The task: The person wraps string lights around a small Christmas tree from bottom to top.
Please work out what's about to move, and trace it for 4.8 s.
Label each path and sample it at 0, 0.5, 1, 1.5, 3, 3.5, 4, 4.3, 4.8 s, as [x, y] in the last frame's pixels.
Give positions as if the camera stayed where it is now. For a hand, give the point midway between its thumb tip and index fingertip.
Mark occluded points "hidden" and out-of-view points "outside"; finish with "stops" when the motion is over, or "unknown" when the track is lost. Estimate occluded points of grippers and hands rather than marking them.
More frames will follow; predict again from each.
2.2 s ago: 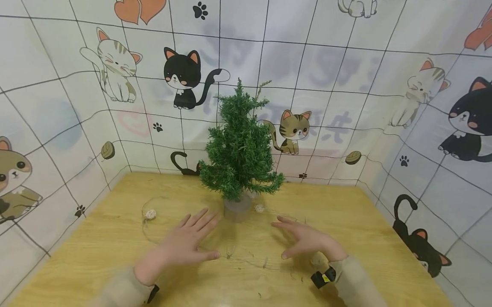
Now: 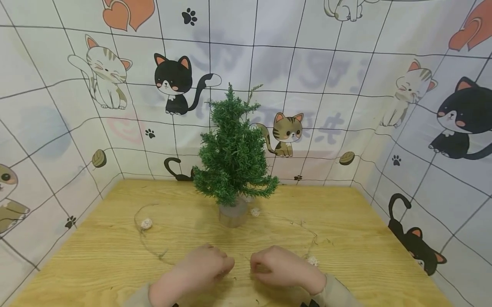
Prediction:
string lights with white wicker balls: [241, 274] [238, 251] [222, 235] [203, 224] [165, 205] [149, 209] [141, 216] [137, 217] [136, 226]
left hand: [224, 276] [219, 259] [195, 235] [162, 214] [77, 179] [62, 179] [61, 180] [69, 180] [71, 179]
right hand: [257, 275] [259, 275] [263, 270] [269, 264] [275, 234] [269, 196] [241, 170] [225, 166] [204, 176]

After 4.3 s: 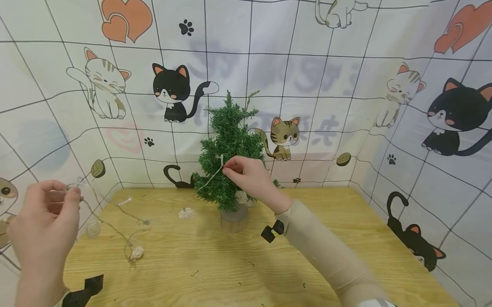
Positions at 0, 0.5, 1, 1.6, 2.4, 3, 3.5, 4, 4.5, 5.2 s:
string lights with white wicker balls: [145, 223] [143, 232] [133, 241] [133, 234] [129, 242] [139, 232] [139, 224] [164, 207] [195, 202] [220, 189]
left hand: [73, 190] [74, 189] [78, 189] [95, 190] [106, 192] [93, 191] [82, 191] [108, 185] [151, 190] [187, 197]
right hand: [226, 170] [205, 181] [196, 205] [127, 261] [125, 252] [155, 260] [191, 229] [225, 198] [246, 180] [259, 148]

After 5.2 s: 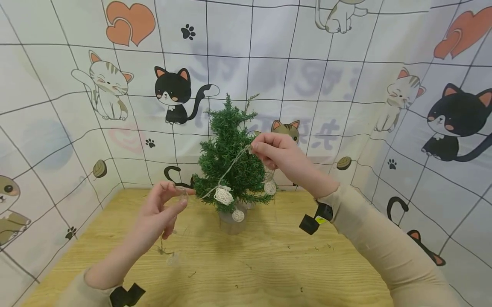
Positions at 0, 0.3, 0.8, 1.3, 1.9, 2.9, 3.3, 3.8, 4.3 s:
string lights with white wicker balls: [218, 189] [217, 169] [218, 122] [207, 103] [210, 79] [218, 58] [221, 76] [226, 91] [235, 98]
left hand: [184, 198] [168, 185] [140, 143] [140, 126] [138, 117] [146, 102] [152, 109] [167, 122] [176, 125]
right hand: [257, 150] [269, 135] [291, 95] [311, 69] [316, 48] [318, 38] [308, 61] [302, 76] [306, 88]

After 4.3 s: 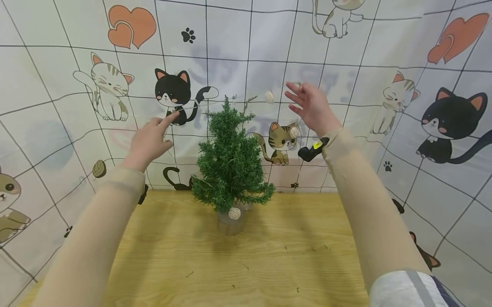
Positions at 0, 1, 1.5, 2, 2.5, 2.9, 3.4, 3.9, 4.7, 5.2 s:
string lights with white wicker balls: [234, 100] [250, 117] [262, 106] [266, 109] [271, 123] [289, 129] [305, 130] [326, 128] [336, 140] [291, 178]
left hand: [175, 126] [186, 138] [191, 121] [194, 122] [199, 151] [204, 160] [204, 162] [198, 147] [251, 150] [283, 192]
right hand: [303, 91] [315, 110] [326, 111] [333, 114] [338, 124] [360, 124] [379, 116] [400, 108] [368, 129] [322, 167]

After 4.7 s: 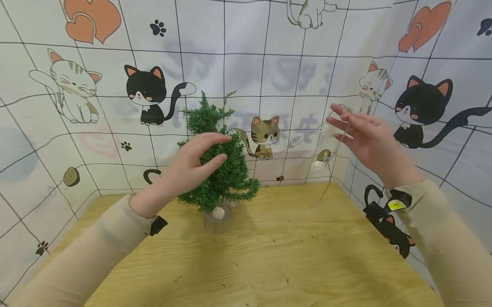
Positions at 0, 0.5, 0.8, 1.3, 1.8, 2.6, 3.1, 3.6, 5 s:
string lights with white wicker balls: [315, 133] [273, 174] [266, 203] [257, 220] [248, 230] [253, 179] [220, 162] [200, 148] [172, 143]
left hand: [231, 147] [266, 188] [279, 217] [257, 244] [239, 246] [214, 217] [179, 175] unknown
right hand: [346, 120] [302, 161] [276, 192] [260, 229] [255, 215] [274, 166] [248, 158] [242, 155] [221, 161]

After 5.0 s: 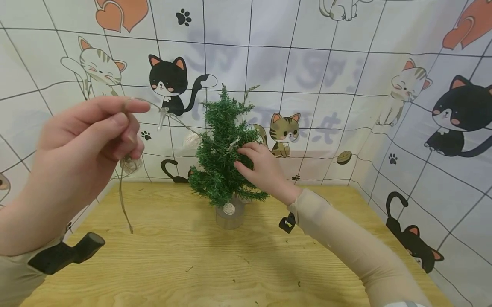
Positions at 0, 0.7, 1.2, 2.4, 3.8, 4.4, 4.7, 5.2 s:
string lights with white wicker balls: [192, 136] [191, 145] [186, 141] [173, 122] [197, 81] [199, 72] [219, 81] [235, 99]
left hand: [136, 116] [144, 105] [138, 98] [153, 70] [190, 76] [195, 84] [204, 89] [209, 92]
right hand: [239, 157] [180, 183] [141, 196] [228, 97] [259, 68] [261, 51] [268, 58] [279, 74]

